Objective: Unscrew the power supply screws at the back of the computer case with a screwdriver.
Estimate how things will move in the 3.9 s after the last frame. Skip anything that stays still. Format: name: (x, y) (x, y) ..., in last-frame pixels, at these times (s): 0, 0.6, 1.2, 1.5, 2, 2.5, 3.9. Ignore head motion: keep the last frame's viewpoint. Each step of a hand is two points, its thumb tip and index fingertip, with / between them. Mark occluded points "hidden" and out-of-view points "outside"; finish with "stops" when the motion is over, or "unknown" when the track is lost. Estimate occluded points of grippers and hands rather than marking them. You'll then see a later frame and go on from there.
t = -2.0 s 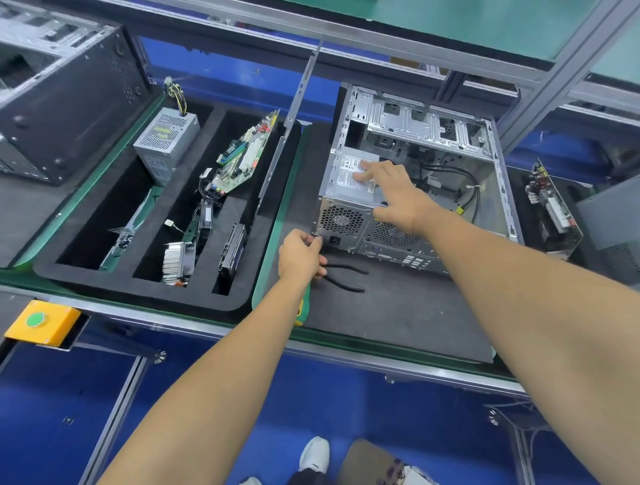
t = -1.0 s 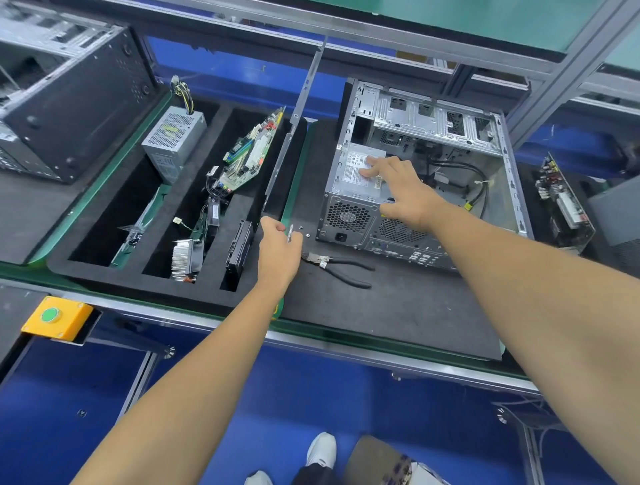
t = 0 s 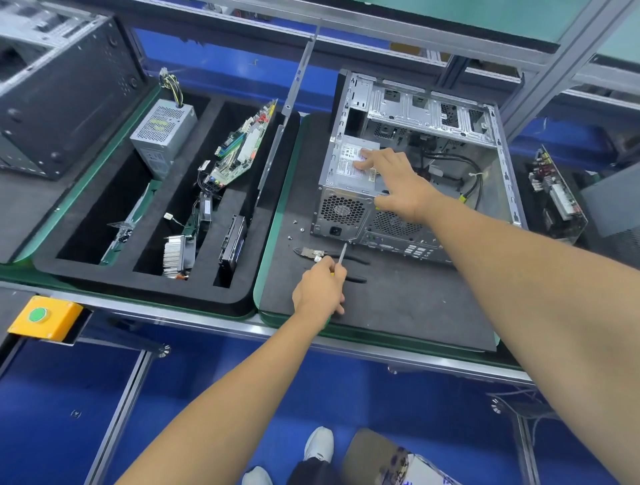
green and yellow screwdriver: (339, 262) (330, 261) (302, 264) (298, 262) (269, 248) (298, 189) (349, 279)
black-handled pliers: (333, 261) (345, 266) (318, 267) (313, 269) (278, 236) (307, 205) (316, 183)
left hand: (336, 267)/(339, 281) (343, 268)/(327, 249) (313, 276)/(283, 266) (305, 274)/(278, 263) (284, 244)/(260, 270) (318, 186)/(298, 210) (352, 283)/(346, 277)
right hand: (381, 201)/(358, 164) (380, 200)/(359, 163) (380, 202)/(358, 165) (380, 201)/(359, 163) (375, 208)/(355, 167) (388, 226)/(359, 182) (390, 224)/(366, 184)

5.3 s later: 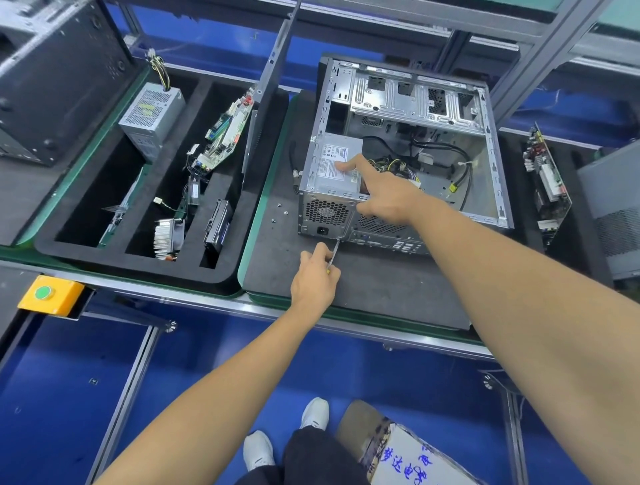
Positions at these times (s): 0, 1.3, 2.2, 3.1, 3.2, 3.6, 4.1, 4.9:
green and yellow screwdriver: (331, 262) (330, 272) (329, 301) (329, 317) (329, 317) (334, 319) (340, 321) (333, 318)
small silver screw: (339, 239) (337, 242) (336, 262) (339, 272) stops
left hand: (328, 269)/(329, 261) (334, 271)/(329, 261) (335, 301)/(321, 297) (337, 320)/(325, 318) (336, 319)/(325, 318) (340, 321)/(330, 317) (337, 312)/(345, 323) (337, 320)/(329, 332)
right hand: (363, 207)/(341, 167) (363, 212)/(338, 174) (376, 233)/(340, 197) (372, 246)/(342, 209) (372, 246)/(342, 208) (374, 245)/(338, 200) stops

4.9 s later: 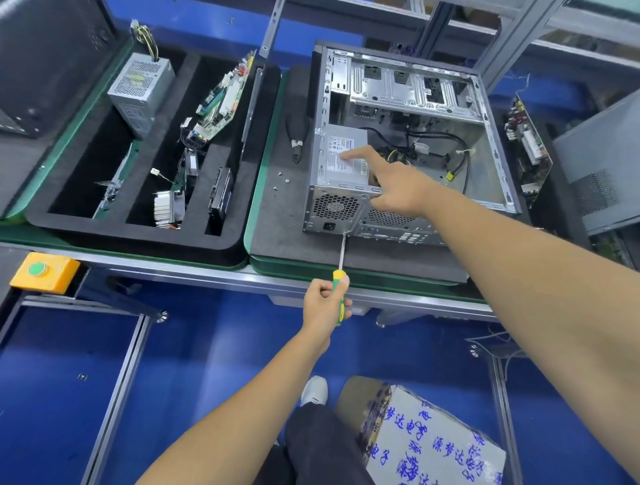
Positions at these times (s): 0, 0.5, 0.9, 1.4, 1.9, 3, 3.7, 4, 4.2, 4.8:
green and yellow screwdriver: (340, 278) (341, 278) (339, 278) (340, 277) (341, 279) (341, 282) (329, 271) (290, 279) (269, 257) (267, 226)
small silver screw: (344, 234) (344, 234) (344, 235) (345, 234) (344, 235) (343, 235) (336, 241) (299, 229) (284, 211) (286, 173)
left hand: (345, 278)/(337, 292) (346, 277)/(337, 292) (351, 273)/(337, 285) (352, 274)/(336, 285) (352, 272)/(333, 280) (338, 265)/(336, 270) (328, 272)/(328, 278) (293, 266)/(298, 258) (276, 240)/(282, 231) (285, 178)/(282, 198)

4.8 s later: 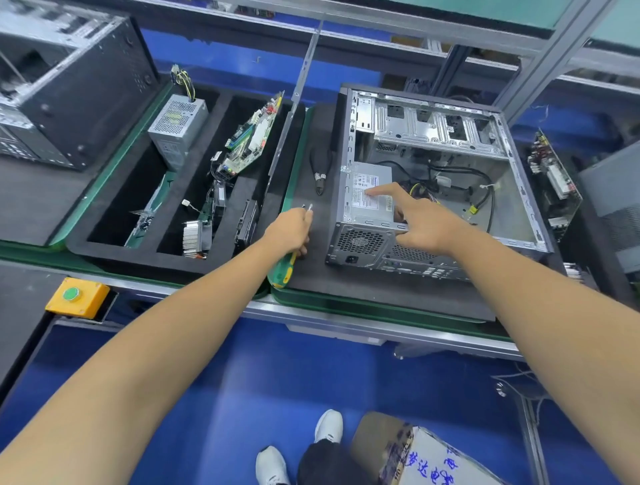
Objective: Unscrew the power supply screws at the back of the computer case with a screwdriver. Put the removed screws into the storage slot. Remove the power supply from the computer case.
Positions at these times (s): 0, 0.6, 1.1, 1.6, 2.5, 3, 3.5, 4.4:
silver power supply with cables: (367, 207) (367, 207) (367, 207) (367, 207) (379, 212) (379, 217) (380, 216) (386, 214)
left hand: (310, 211)/(306, 230) (321, 204)/(317, 217) (321, 200)/(321, 204) (311, 211)/(314, 202) (402, 166)/(398, 155) (401, 172)/(402, 140) (400, 165)/(402, 137) (404, 161)/(403, 128)
right hand: (401, 235)/(371, 191) (402, 234)/(371, 191) (402, 234)/(370, 191) (401, 234)/(370, 190) (393, 240)/(399, 199) stops

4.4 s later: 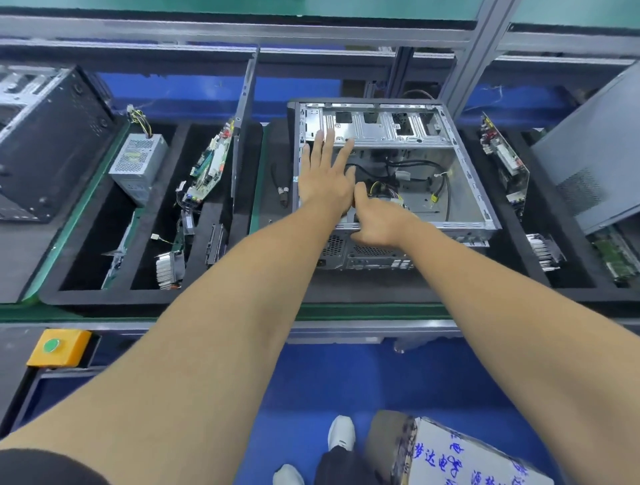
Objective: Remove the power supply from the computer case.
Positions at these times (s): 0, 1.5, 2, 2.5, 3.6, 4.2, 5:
silver power supply with cables: (345, 217) (339, 211) (337, 204) (341, 205) (326, 203) (325, 196) (328, 192)
left hand: (351, 166)/(346, 135) (348, 161)/(349, 130) (359, 138)/(351, 110) (362, 145)/(345, 131) (326, 226)/(348, 205) (339, 217)/(359, 190) (330, 210)/(344, 187)
right hand: (352, 237)/(355, 200) (358, 207)/(371, 215) (359, 204)/(369, 213) (365, 194)/(363, 207) (372, 192)/(369, 198) (375, 192)/(369, 190) (370, 191)/(363, 186)

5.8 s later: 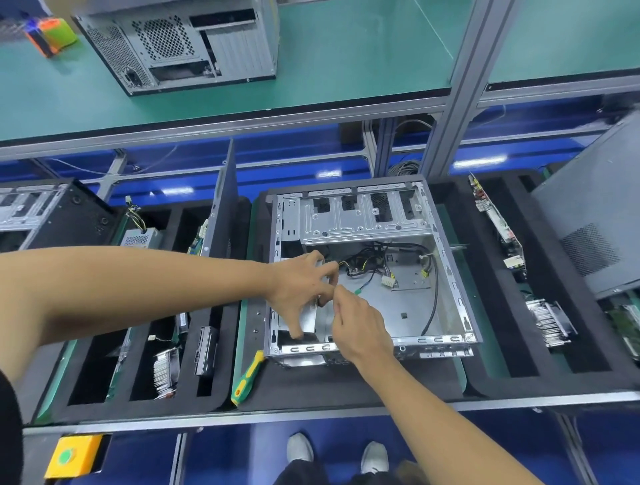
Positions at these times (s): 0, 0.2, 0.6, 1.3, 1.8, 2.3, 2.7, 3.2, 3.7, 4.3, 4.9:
silver power supply with cables: (301, 311) (301, 310) (300, 303) (303, 303) (307, 305) (310, 298) (316, 297) (310, 299) (326, 290) (340, 283) (320, 280)
left hand: (303, 335)/(318, 301) (303, 336)/(318, 302) (336, 280)/(326, 273) (344, 283)/(328, 281) (350, 275)/(330, 278) (355, 273)/(345, 271) (358, 273)/(354, 255) (342, 296)/(314, 250) (346, 303)/(346, 251) (349, 289)/(354, 230) (306, 266)/(267, 224)
right hand: (342, 306)/(336, 310) (342, 305)/(337, 310) (346, 307)/(341, 310) (343, 310)/(341, 313) (341, 310)/(340, 313) (340, 312)/(338, 314) (342, 314)/(340, 316) (353, 311)/(346, 299) (395, 281)/(396, 292) (399, 280)/(400, 283) (387, 276)/(393, 244)

